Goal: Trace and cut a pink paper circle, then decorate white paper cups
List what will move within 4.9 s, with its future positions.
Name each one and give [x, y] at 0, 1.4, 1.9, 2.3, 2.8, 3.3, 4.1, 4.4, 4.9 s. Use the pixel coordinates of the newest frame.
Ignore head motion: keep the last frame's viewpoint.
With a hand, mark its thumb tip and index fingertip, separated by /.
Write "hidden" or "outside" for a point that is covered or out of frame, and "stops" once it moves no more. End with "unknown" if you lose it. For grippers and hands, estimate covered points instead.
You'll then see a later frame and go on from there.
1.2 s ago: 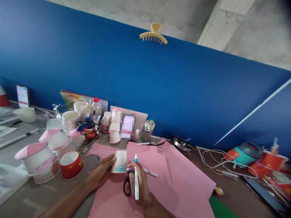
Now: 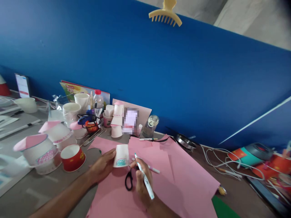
white acrylic marker with teal tip: [145, 177] [139, 186] stops
right hand: [139, 172]/[135, 161] [130, 181]/[125, 172] [130, 178]/[127, 169] [130, 179]/[127, 171] stops

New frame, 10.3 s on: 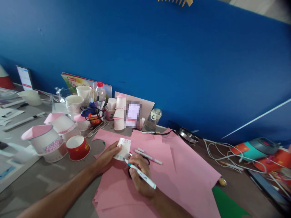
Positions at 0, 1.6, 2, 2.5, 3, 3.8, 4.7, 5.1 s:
white acrylic marker with teal tip: [140, 173] [143, 171] [143, 170] [144, 167] [144, 167] [141, 171] stops
right hand: [132, 167]/[128, 164] [134, 165]/[130, 163] [135, 164]/[131, 163] [137, 163]/[132, 156] [136, 163]/[132, 158] [132, 165]/[130, 162] stops

